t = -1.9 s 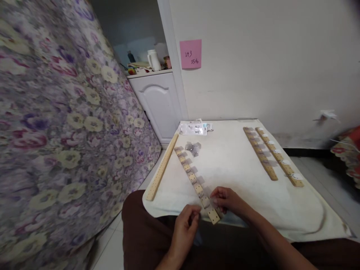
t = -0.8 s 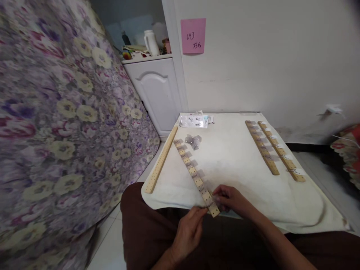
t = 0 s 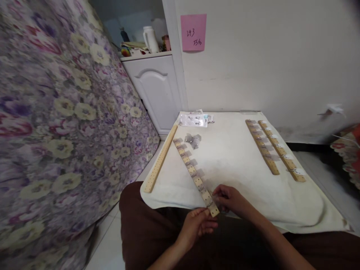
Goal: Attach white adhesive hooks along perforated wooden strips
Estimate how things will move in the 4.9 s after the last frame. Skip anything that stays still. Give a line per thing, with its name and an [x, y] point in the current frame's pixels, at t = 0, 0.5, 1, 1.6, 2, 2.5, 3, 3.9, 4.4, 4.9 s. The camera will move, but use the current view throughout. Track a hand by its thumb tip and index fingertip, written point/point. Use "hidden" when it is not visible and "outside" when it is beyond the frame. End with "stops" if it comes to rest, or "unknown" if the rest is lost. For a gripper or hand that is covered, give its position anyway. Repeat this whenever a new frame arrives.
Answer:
left hand: [210, 210]/[210, 214] [209, 208]/[210, 214] [210, 208]/[210, 213] [210, 208]/[210, 212] [210, 208]/[210, 211] [210, 208]/[211, 211] [211, 208]/[210, 212] [208, 212]/[209, 214] [197, 216]/[206, 203] [195, 216]/[209, 202]
right hand: [216, 200]/[215, 197] [216, 200]/[216, 198] [216, 200]/[216, 198] [217, 200]/[215, 197] [216, 200]/[214, 194] [216, 201]/[214, 196] [216, 201]/[215, 196] [219, 220]/[216, 224] [214, 210]/[211, 216] [214, 207]/[211, 215]

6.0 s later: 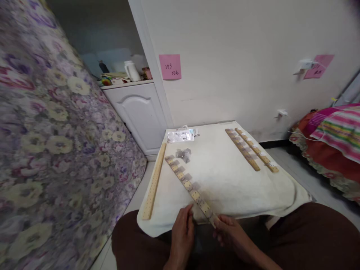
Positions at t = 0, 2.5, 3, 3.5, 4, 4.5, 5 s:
wooden strip with row of hooks: [188, 187] [229, 147] [229, 147] stops
pale perforated wooden strip: [155, 178] [155, 178] [155, 178] [155, 178] [155, 168] [178, 170] [218, 193]
right hand: [214, 218]/[216, 228] [241, 169]/[244, 167] [245, 170]/[246, 167] [238, 184]/[238, 182] [237, 185]/[236, 183] [242, 184]/[238, 181] [255, 187]/[255, 182]

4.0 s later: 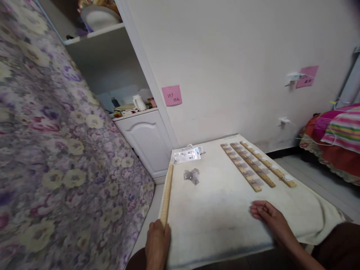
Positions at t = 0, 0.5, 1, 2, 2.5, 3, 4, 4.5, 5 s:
pale perforated wooden strip: [167, 195] [190, 195] [236, 219] [228, 205] [221, 208] [216, 205] [218, 206] [221, 206] [221, 207]
left hand: [166, 226]/[164, 227] [173, 243]/[172, 230] [194, 238]/[197, 228] [191, 218]/[194, 207] [175, 221]/[180, 214] [176, 220]/[179, 214] [176, 220]/[180, 212] [175, 214]/[180, 205] [173, 214]/[178, 203]
right hand: [256, 207]/[254, 204] [260, 205]/[256, 201] [277, 208]/[276, 202] [267, 199]/[272, 194] [268, 201]/[273, 197] unknown

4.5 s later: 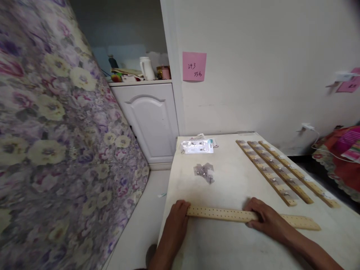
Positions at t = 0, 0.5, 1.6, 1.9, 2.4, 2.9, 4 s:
clear adhesive hook: [210, 178] [209, 177] [189, 209] [188, 210] [190, 210] stops
left hand: [185, 217]/[191, 205] [183, 217]/[188, 203] [185, 220]/[189, 210] [187, 220]/[189, 209] [187, 216]/[189, 208] [186, 218]/[189, 210] [186, 225]/[192, 216]
right hand: [250, 221]/[249, 217] [213, 176]/[214, 176] [192, 203]/[196, 204] [192, 203]/[194, 204] [195, 203]/[194, 203] [195, 203]/[194, 203] [192, 207]/[193, 202]

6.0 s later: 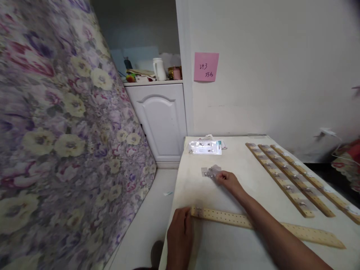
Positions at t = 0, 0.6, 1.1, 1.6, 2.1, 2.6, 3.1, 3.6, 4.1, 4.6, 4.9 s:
clear adhesive hook: [214, 174] [217, 205] [217, 223] [220, 223] [216, 212] stops
left hand: [190, 213]/[194, 210] [208, 223]/[210, 217] [212, 219]/[216, 236] [213, 225]/[216, 244] [210, 239]/[214, 225] [210, 238]/[213, 221] [210, 241]/[213, 220] [210, 240]/[213, 220] stops
right hand: [217, 178]/[218, 181] [223, 210]/[222, 212] [220, 220]/[222, 222] [221, 213]/[222, 214] [216, 207]/[217, 206] stops

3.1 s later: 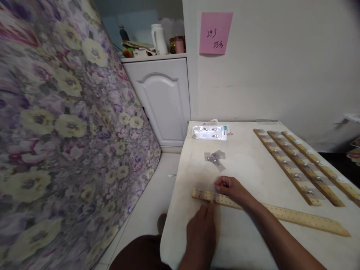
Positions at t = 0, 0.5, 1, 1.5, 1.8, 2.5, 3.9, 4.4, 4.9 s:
clear adhesive hook: [215, 195] [215, 195] [215, 194] [215, 195] [215, 194] [215, 195] [215, 195] [202, 183] [202, 183]
left hand: [208, 219]/[212, 201] [209, 218]/[212, 202] [209, 218]/[213, 201] [210, 216]/[213, 202] [211, 217]/[213, 202] [210, 217]/[213, 202] [210, 216]/[214, 201] [209, 215]/[212, 203] [209, 215]/[213, 214]
right hand: [216, 189]/[218, 189] [216, 189]/[218, 189] [216, 189]/[218, 189] [216, 189]/[218, 189] [216, 190]/[218, 189] [217, 190]/[217, 188] [215, 194]/[215, 187] [237, 200]/[237, 192] [250, 211]/[248, 207]

